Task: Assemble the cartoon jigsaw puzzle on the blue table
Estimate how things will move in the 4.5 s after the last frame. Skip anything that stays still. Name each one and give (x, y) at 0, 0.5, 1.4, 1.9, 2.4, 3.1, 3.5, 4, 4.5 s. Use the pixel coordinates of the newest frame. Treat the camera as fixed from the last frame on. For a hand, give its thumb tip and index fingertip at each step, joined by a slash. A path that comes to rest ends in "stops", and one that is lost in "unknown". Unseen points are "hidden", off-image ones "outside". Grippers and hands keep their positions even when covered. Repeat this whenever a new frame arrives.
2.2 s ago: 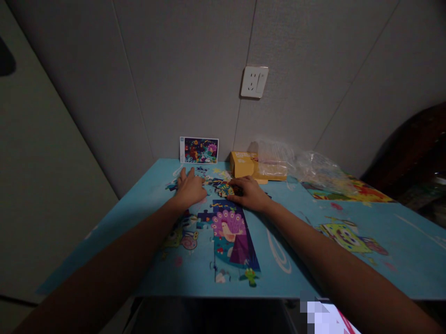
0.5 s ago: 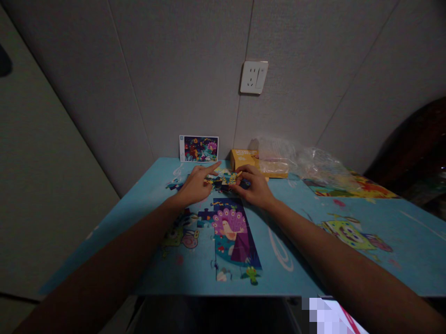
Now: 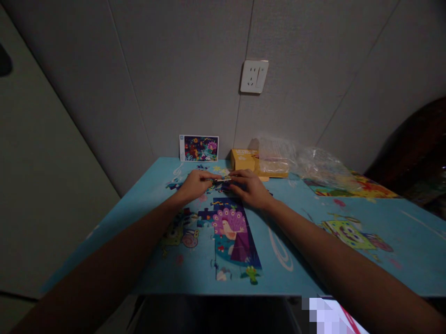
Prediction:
left hand: (212, 182)/(222, 179) (197, 181)/(200, 185) (203, 183)/(214, 167) (206, 185)/(218, 174) (208, 191)/(221, 179) (206, 187)/(217, 171) (209, 192)/(219, 178) (207, 191)/(216, 178) (210, 185)/(223, 171)
right hand: (230, 187)/(225, 183) (227, 195)/(225, 182) (229, 186)/(232, 185) (233, 190)/(236, 183) (232, 182)/(233, 176) (231, 192)/(232, 184) (231, 192)/(232, 183) (231, 190)/(233, 178) (231, 192)/(232, 178)

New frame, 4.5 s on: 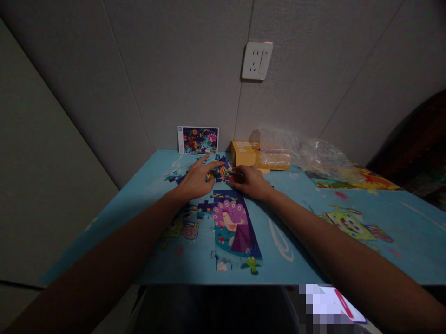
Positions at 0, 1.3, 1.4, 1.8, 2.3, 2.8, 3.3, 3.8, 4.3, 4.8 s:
left hand: (210, 177)/(223, 163) (211, 176)/(217, 163) (212, 178)/(219, 165) (209, 177)/(216, 165) (219, 191)/(232, 176) (214, 186)/(224, 173) (215, 187)/(225, 174) (215, 186)/(224, 173) (214, 182)/(223, 170) (214, 180)/(223, 168)
right hand: (232, 184)/(232, 171) (233, 183)/(234, 169) (233, 183)/(234, 170) (233, 175)/(236, 163) (228, 182)/(228, 167) (234, 183)/(233, 171) (234, 181)/(233, 169) (234, 182)/(233, 170) (234, 183)/(234, 169) (241, 183)/(236, 171)

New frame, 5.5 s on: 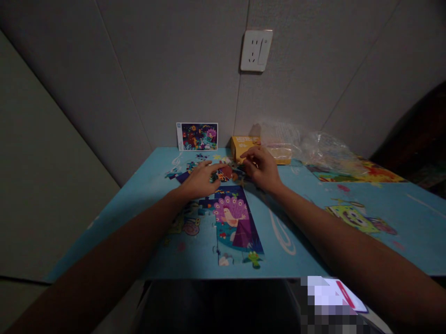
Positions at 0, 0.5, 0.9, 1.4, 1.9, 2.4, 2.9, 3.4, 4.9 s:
puzzle piece with orange figure: (242, 162) (242, 176) (235, 175) (229, 178) (228, 175) (230, 168) (238, 166) (242, 171) hidden
left hand: (218, 180)/(226, 165) (231, 189)/(242, 177) (226, 173)/(232, 169) (210, 156)/(214, 151) (228, 178)/(227, 163) (222, 174)/(221, 156) (214, 169)/(216, 157) (196, 167)/(203, 156) (212, 169)/(211, 149)
right hand: (245, 160)/(241, 159) (238, 165)/(240, 159) (233, 166)/(233, 162) (229, 177)/(229, 167) (232, 174)/(229, 162) (236, 166)/(235, 162) (244, 167)/(240, 158) (243, 168)/(244, 165) (231, 174)/(225, 171)

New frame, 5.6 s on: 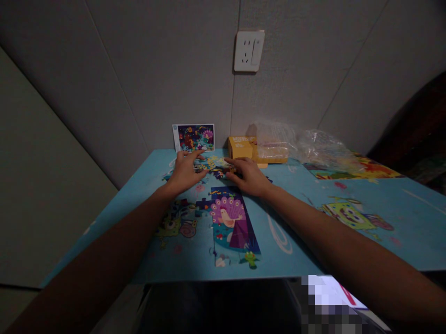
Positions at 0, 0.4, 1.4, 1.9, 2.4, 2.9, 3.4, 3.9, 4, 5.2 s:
assembled peacock puzzle section: (229, 219) (229, 219) (229, 219) (228, 218) (221, 209) (216, 206) stops
teal corner piece with yellow leaves: (217, 164) (219, 171) (222, 171) (229, 172) (228, 171) (218, 202) (225, 247) (233, 256) stops
left hand: (207, 171)/(204, 151) (217, 178)/(222, 156) (219, 185)/(222, 159) (207, 193)/(219, 190) (206, 186)/(215, 177) (204, 181)/(212, 175) (201, 182)/(209, 174) (221, 240)/(235, 202) (223, 245)/(235, 207) (220, 248)/(235, 209)
right hand: (226, 175)/(222, 161) (225, 178)/(222, 163) (225, 183)/(228, 171) (226, 173)/(235, 170) (226, 175)/(235, 171) (222, 214)/(226, 200) (238, 267)/(235, 236) (233, 253)/(242, 236) (231, 251)/(242, 234) (234, 245)/(245, 231)

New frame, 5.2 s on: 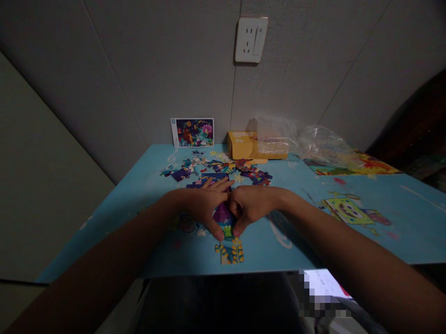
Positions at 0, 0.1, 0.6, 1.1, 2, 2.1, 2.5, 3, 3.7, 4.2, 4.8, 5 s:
assembled peacock puzzle section: (217, 202) (217, 202) (217, 202) (216, 202) (216, 202) (217, 202) (226, 208) stops
teal corner piece with yellow leaves: (231, 251) (231, 251) (232, 249) (232, 249) (232, 250) (233, 252) (249, 266) (249, 266) (252, 262) stops
left hand: (219, 243)/(234, 204) (219, 244)/(235, 203) (224, 223)/(234, 193) (189, 207)/(192, 192) (187, 199)/(188, 188) (191, 200)/(190, 188) (197, 203)/(196, 193) (198, 204)/(196, 193) (204, 204)/(198, 192) (215, 189)/(216, 169) (218, 198)/(229, 168) (219, 196)/(227, 169)
right hand: (234, 240)/(244, 226) (234, 241)/(245, 226) (227, 231)/(230, 219) (221, 215)/(221, 208) (225, 190)/(226, 194) (225, 189)/(226, 192) (225, 190)/(226, 191) (225, 191)/(226, 191) (239, 169)/(238, 167) (242, 169)/(245, 165) (225, 177)/(223, 151) (225, 178)/(223, 148)

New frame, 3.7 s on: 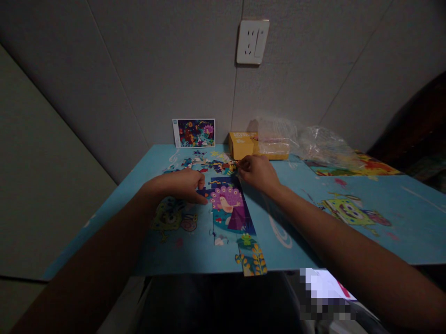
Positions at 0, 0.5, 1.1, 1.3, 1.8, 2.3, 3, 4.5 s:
multicolored puzzle piece: hidden (234, 166) (227, 164) (226, 164) (223, 163) (223, 164) (220, 167) (220, 167)
left hand: (205, 203)/(199, 192) (216, 189)/(217, 169) (219, 197)/(230, 168) (220, 195)/(228, 169) (215, 191)/(217, 162) (217, 192)/(218, 163) (220, 196)/(224, 170) (226, 199)/(222, 166)
right hand: (240, 169)/(239, 167) (243, 169)/(245, 165) (226, 177)/(224, 152) (226, 178)/(224, 149) (231, 175)/(230, 158) (228, 171)/(228, 152) (237, 169)/(243, 157) (237, 166)/(240, 151)

